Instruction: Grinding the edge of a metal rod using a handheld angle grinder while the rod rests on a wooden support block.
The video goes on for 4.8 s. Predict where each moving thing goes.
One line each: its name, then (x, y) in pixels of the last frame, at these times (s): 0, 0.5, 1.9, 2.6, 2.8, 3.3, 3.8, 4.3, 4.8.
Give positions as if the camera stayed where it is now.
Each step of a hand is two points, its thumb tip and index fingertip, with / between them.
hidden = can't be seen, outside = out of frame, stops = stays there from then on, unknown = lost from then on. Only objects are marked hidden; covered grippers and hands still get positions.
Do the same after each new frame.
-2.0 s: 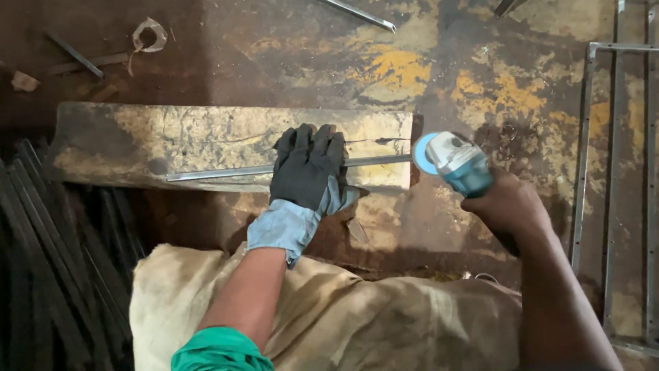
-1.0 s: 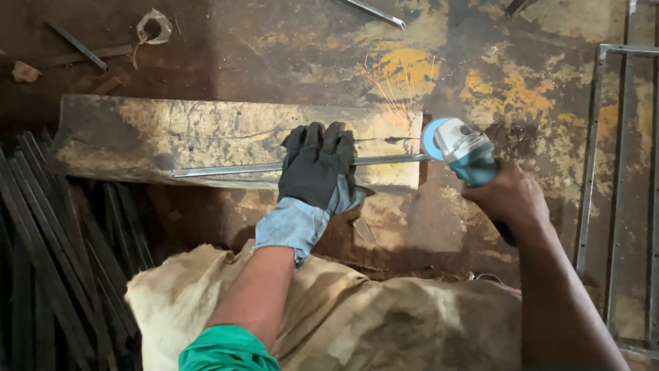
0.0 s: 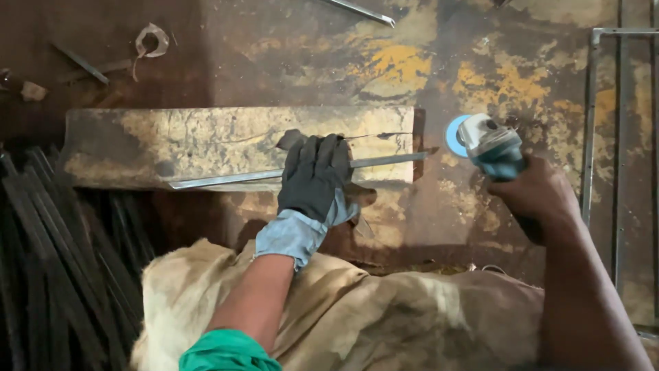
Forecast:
teal angle grinder with blue disc: (501, 163) (473, 161) (483, 173) (487, 161) (504, 177) (494, 194) (513, 192) (488, 182) (491, 179)
left hand: (358, 191)/(338, 141) (370, 202)/(343, 141) (354, 181)/(348, 146) (340, 169)/(339, 134) (362, 183)/(346, 129) (362, 193)/(343, 132) (362, 188)/(336, 123) stops
right hand: (487, 190)/(511, 165) (468, 189)/(490, 168) (478, 198)/(507, 172) (483, 187)/(506, 159) (493, 198)/(516, 179) (484, 207)/(485, 204) (497, 215)/(524, 190) (478, 210)/(503, 186) (483, 206)/(512, 186)

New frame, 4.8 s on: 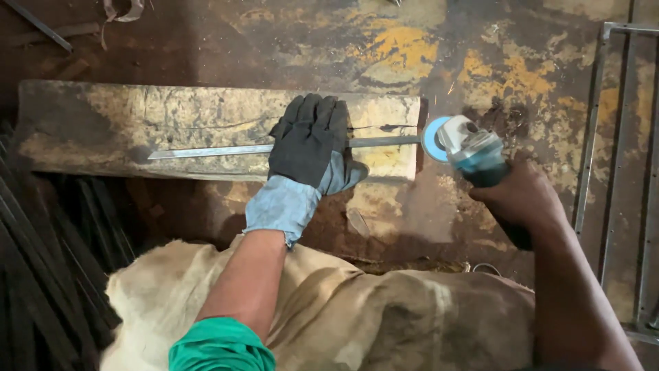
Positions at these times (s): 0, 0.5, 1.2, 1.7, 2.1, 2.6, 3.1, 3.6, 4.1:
teal angle grinder with blue disc: (485, 170) (477, 163) (485, 179) (500, 188) (483, 186) (489, 181) (495, 179) (510, 176) (491, 172)
left hand: (361, 170)/(338, 101) (361, 169)/(339, 98) (359, 174)/(336, 101) (345, 164)/(336, 118) (353, 168)/(338, 117) (351, 168)/(339, 115) (362, 178)/(340, 108) (348, 143)/(343, 100) (339, 156)/(343, 135)
right hand: (477, 197)/(505, 177) (470, 192)/(495, 174) (475, 203)/(496, 182) (487, 205)/(492, 203) (472, 201)/(473, 195) (475, 194)/(477, 191) (481, 196)/(486, 192) (491, 196)/(512, 181) (481, 196)/(505, 172)

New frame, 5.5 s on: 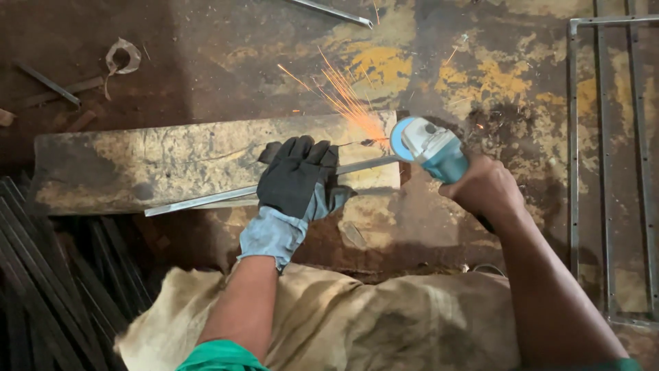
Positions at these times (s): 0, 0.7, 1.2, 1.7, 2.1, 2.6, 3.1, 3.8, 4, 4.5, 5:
teal angle grinder with blue disc: (448, 165) (452, 164) (458, 157) (448, 167) (477, 168) (480, 187) (459, 199) (469, 182) (458, 180) (492, 153) (458, 168)
square metal rod: (274, 185) (275, 183) (275, 185) (273, 185) (277, 186) (278, 189) (273, 194) (276, 193) (275, 196) (298, 181) (302, 174)
left hand: (332, 179)/(327, 151) (333, 177)/(328, 145) (337, 182)/(329, 145) (342, 192)/(332, 149) (335, 180)/(332, 149) (324, 175)/(324, 161) (336, 186)/(324, 150) (352, 221)/(333, 161) (354, 220)/(333, 160) (355, 212)/(338, 153) (453, 247)/(451, 221)
right hand: (448, 186)/(470, 156) (451, 188)/(471, 153) (453, 187)/(473, 158) (446, 194)/(469, 160) (467, 190)/(488, 168) (479, 202)/(463, 195) (457, 206)/(454, 209) (457, 196)/(460, 185) (452, 194)/(455, 181) (463, 190)/(464, 175) (448, 179)/(435, 173)

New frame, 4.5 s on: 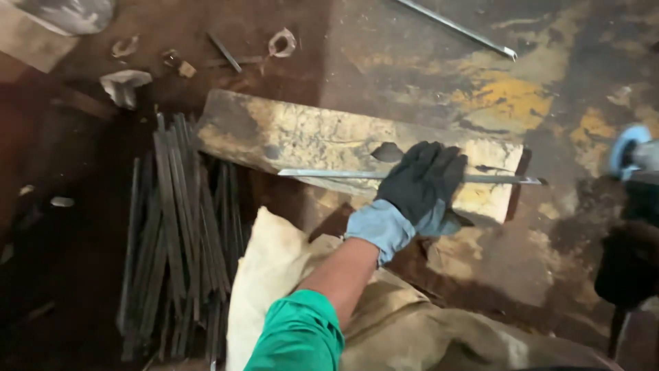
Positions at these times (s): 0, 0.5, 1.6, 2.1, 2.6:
teal angle grinder with blue disc: (640, 206) (590, 208) (632, 201) hidden hidden
square metal rod: (410, 176) (415, 171) (406, 163) (408, 166) (444, 126)
left hand: (459, 219)/(460, 156) (564, 285)/(567, 260) (411, 203)/(402, 167) (337, 166)/(335, 158) (362, 152)/(355, 141)
right hand: (588, 239)/(593, 223) (573, 219)/(556, 211) (611, 205)/(587, 187) unknown

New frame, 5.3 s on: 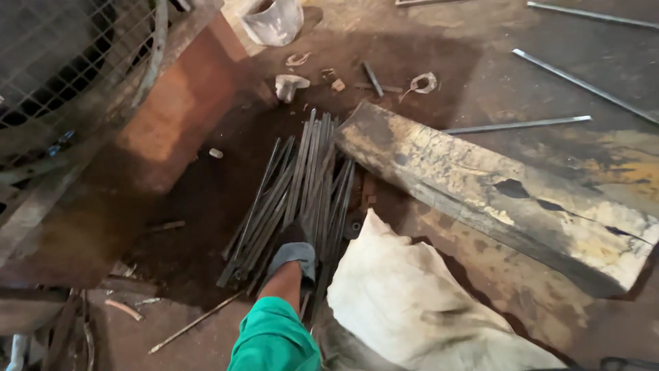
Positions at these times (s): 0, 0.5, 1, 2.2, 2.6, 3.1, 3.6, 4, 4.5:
square metal rod: hidden (270, 144) (527, 169) (518, 203) (517, 206) stops
left hand: (298, 215)/(286, 213) (289, 179)/(275, 179) (469, 161)/(455, 154) (545, 210)/(548, 202) (559, 221)/(561, 202) (551, 221)/(558, 200) (557, 223)/(565, 191) (557, 243)/(568, 206) (561, 249)/(569, 204)

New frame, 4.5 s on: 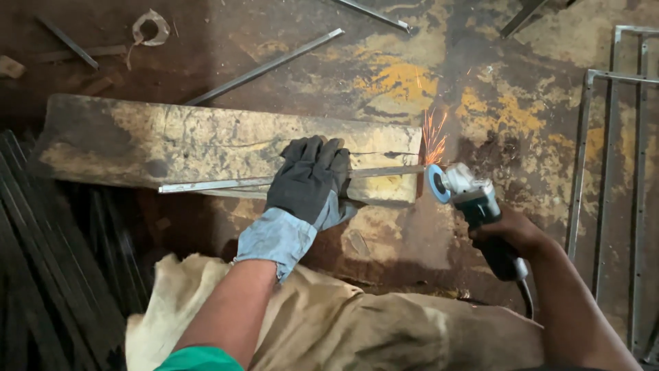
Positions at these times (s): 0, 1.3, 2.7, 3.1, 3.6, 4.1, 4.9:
teal angle grinder with blue disc: (483, 215) (474, 195) (472, 177) (489, 188) (468, 188) (469, 185) (502, 186)
left hand: (353, 205)/(341, 152) (349, 214)/(345, 151) (351, 216)/(347, 149) (349, 227)/(346, 158) (352, 228)/(348, 161) (351, 227)/(350, 160) (356, 203)/(346, 152)
right hand: (475, 232)/(472, 216) (471, 223)/(491, 203) (464, 204)/(489, 177) (479, 214)/(502, 193) (462, 213)/(486, 184) (464, 211)/(487, 181) (490, 215)/(514, 188)

